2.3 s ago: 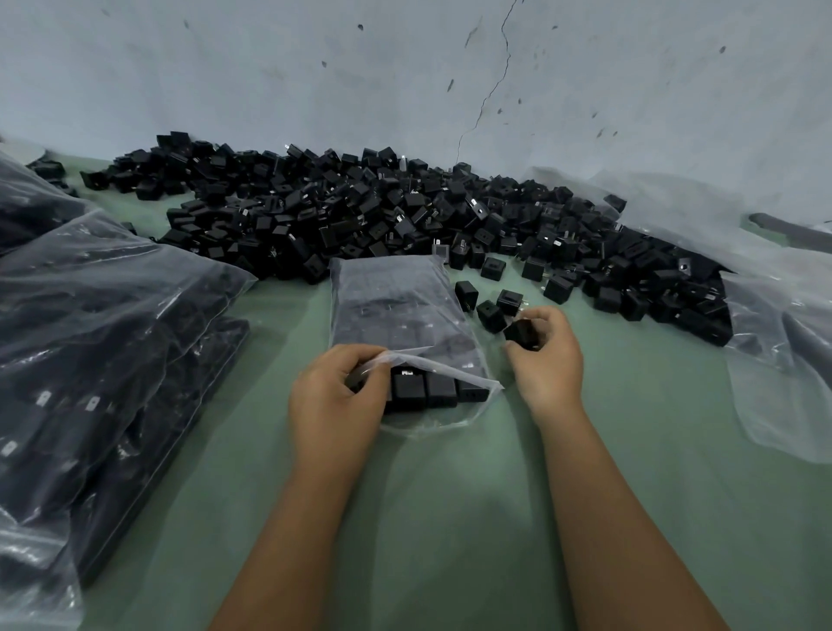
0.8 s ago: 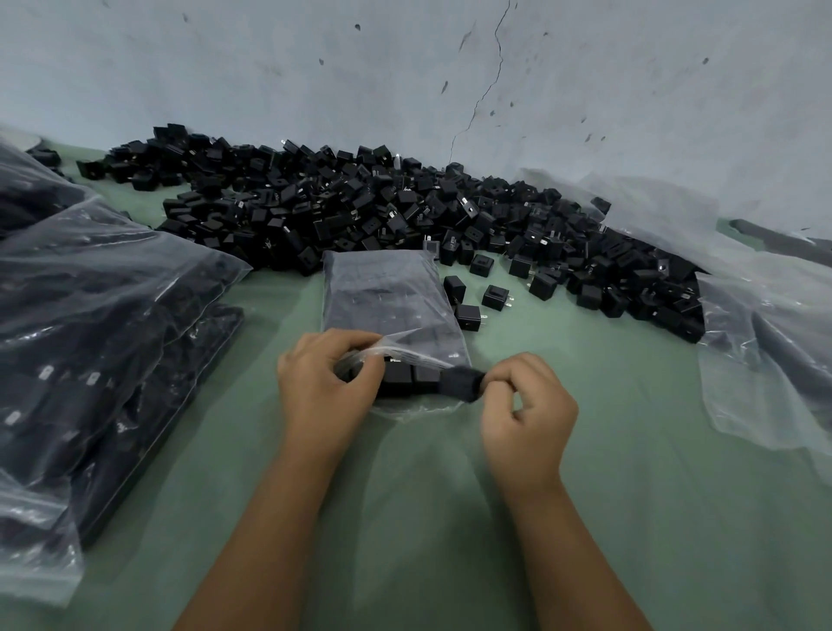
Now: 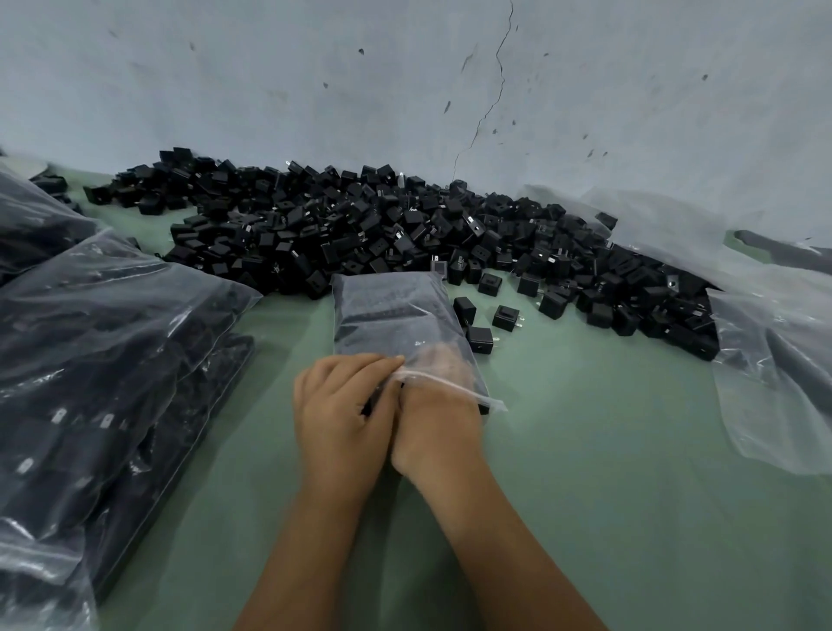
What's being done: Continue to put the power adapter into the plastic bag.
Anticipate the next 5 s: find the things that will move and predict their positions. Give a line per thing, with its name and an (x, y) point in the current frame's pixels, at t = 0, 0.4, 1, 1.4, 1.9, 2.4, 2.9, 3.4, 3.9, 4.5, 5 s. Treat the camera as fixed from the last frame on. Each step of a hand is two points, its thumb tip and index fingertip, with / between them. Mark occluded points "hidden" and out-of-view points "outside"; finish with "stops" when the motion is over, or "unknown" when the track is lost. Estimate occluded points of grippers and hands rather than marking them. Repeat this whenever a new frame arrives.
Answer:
clear zip bag of adapters: (406, 341) (399, 335) (401, 339) (407, 349) (407, 350) (413, 359) (412, 349) (410, 363) (402, 353) stops
black power adapter: (480, 340) (480, 340) (480, 340) (480, 340) (490, 336) (521, 355) (410, 406) hidden hidden hidden hidden
left hand: (392, 376)/(397, 359) (390, 371)/(397, 363) (386, 371)/(394, 360) (379, 364)/(388, 373) (381, 365)/(387, 369) (379, 370)/(392, 374) (376, 367)/(384, 369) (330, 344)/(372, 356) (316, 401)/(277, 348) (313, 329)/(338, 311) (347, 344)/(363, 347)

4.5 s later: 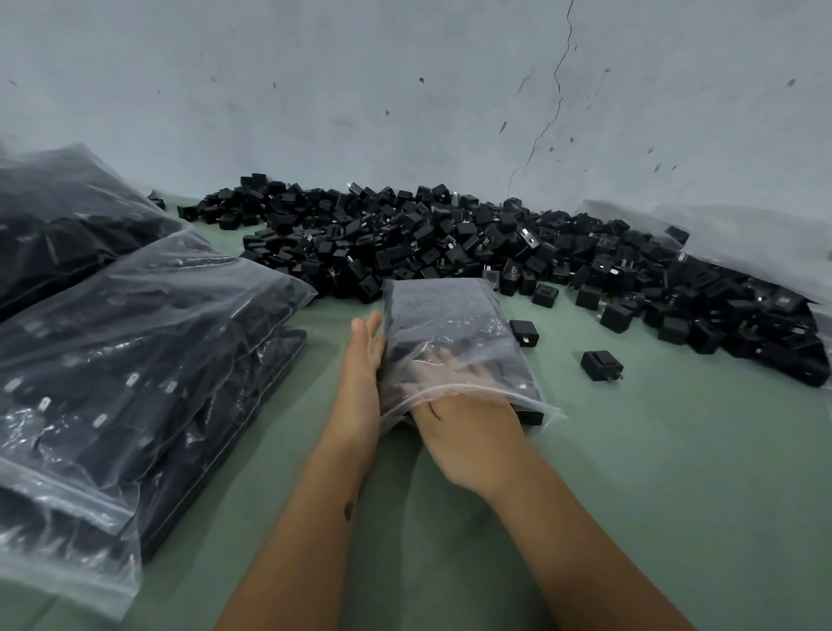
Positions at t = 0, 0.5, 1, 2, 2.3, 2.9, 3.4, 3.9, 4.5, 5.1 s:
black power adapter: (601, 366) (601, 366) (599, 364) (457, 383) (462, 384) (463, 382) (458, 375) hidden hidden hidden
left hand: (362, 318)/(387, 306) (394, 337)/(410, 341) (402, 355)/(421, 352) (431, 358)/(434, 348) (429, 356)/(442, 352) (434, 358)/(442, 347) (430, 364)/(439, 349) (439, 359)/(442, 352) (442, 359)/(445, 363) (433, 357)/(442, 370)
right hand: (410, 386)/(393, 384) (411, 391)/(402, 381) (598, 366)/(598, 334) (451, 412)/(454, 399) (446, 423)/(442, 400) (440, 411)/(434, 378) (429, 392)/(430, 366) (427, 394)/(421, 380) (427, 397)/(417, 383) (467, 386)/(471, 402)

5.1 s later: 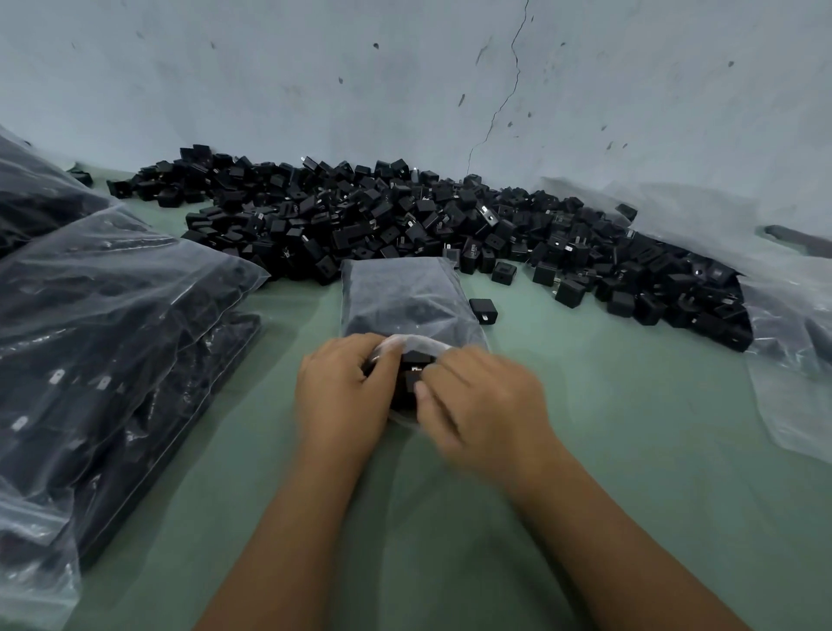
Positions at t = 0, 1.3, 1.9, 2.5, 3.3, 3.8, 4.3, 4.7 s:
black power adapter: (482, 311) (421, 377) (418, 374) (416, 365) (421, 362) (427, 354) hidden hidden
left hand: (392, 338)/(402, 351) (400, 333)/(417, 336) (404, 350)/(411, 337) (397, 334)/(403, 320) (390, 336)/(399, 320) (395, 342)/(401, 324) (392, 344)/(401, 329) (393, 345)/(402, 331)
right hand: (426, 367)/(431, 382) (425, 348)/(434, 384) (429, 352)/(433, 371) (414, 387)/(428, 377) (405, 387)/(401, 348) (399, 389)/(398, 343) (391, 372)/(390, 353) (393, 375)/(398, 346)

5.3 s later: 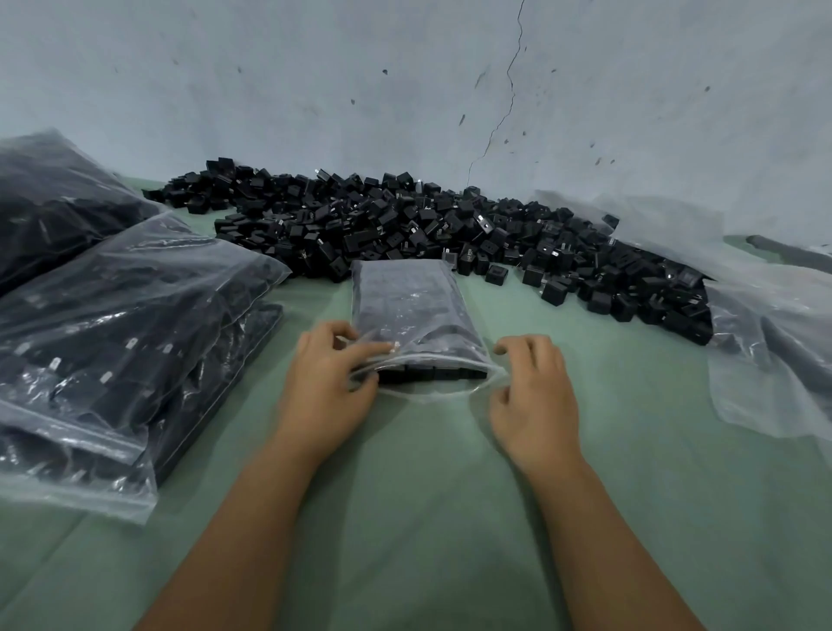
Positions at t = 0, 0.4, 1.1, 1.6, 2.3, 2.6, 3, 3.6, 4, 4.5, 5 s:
left hand: (371, 373)/(386, 345) (338, 394)/(359, 388) (338, 389)/(356, 380) (345, 404)/(358, 383) (329, 388)/(333, 387) (331, 391)/(334, 387) (341, 389)/(342, 386) (356, 392)/(356, 384) (353, 387)/(357, 385) (360, 390)/(366, 388) (377, 399)/(381, 395)
right hand: (510, 387)/(495, 355) (501, 382)/(498, 381) (510, 380)/(504, 385) (504, 391)/(495, 386) (490, 397)/(478, 393) (474, 393)/(465, 389) (473, 384)/(463, 383) (470, 389)/(461, 390) (458, 392)/(449, 391) (446, 393)/(438, 392) (439, 395)/(429, 392)

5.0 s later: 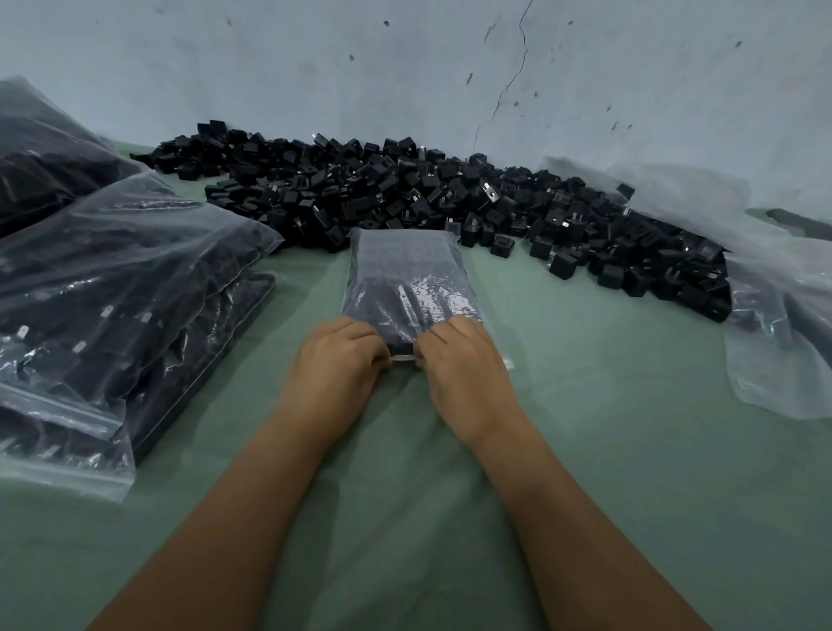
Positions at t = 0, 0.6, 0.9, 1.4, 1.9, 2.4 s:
clear zip bag of adapters: (410, 294) (409, 293) (409, 293) (411, 291) (400, 290) (355, 230)
left hand: (373, 374)/(377, 369) (382, 357)/(378, 362) (377, 354)/(380, 360) (348, 339)/(344, 351) (296, 317)/(302, 317) (249, 149)/(260, 153)
right hand: (439, 370)/(428, 366) (425, 372)/(418, 367) (423, 366)/(415, 364) (468, 355)/(478, 357) (480, 331)/(487, 339) (396, 245)/(375, 256)

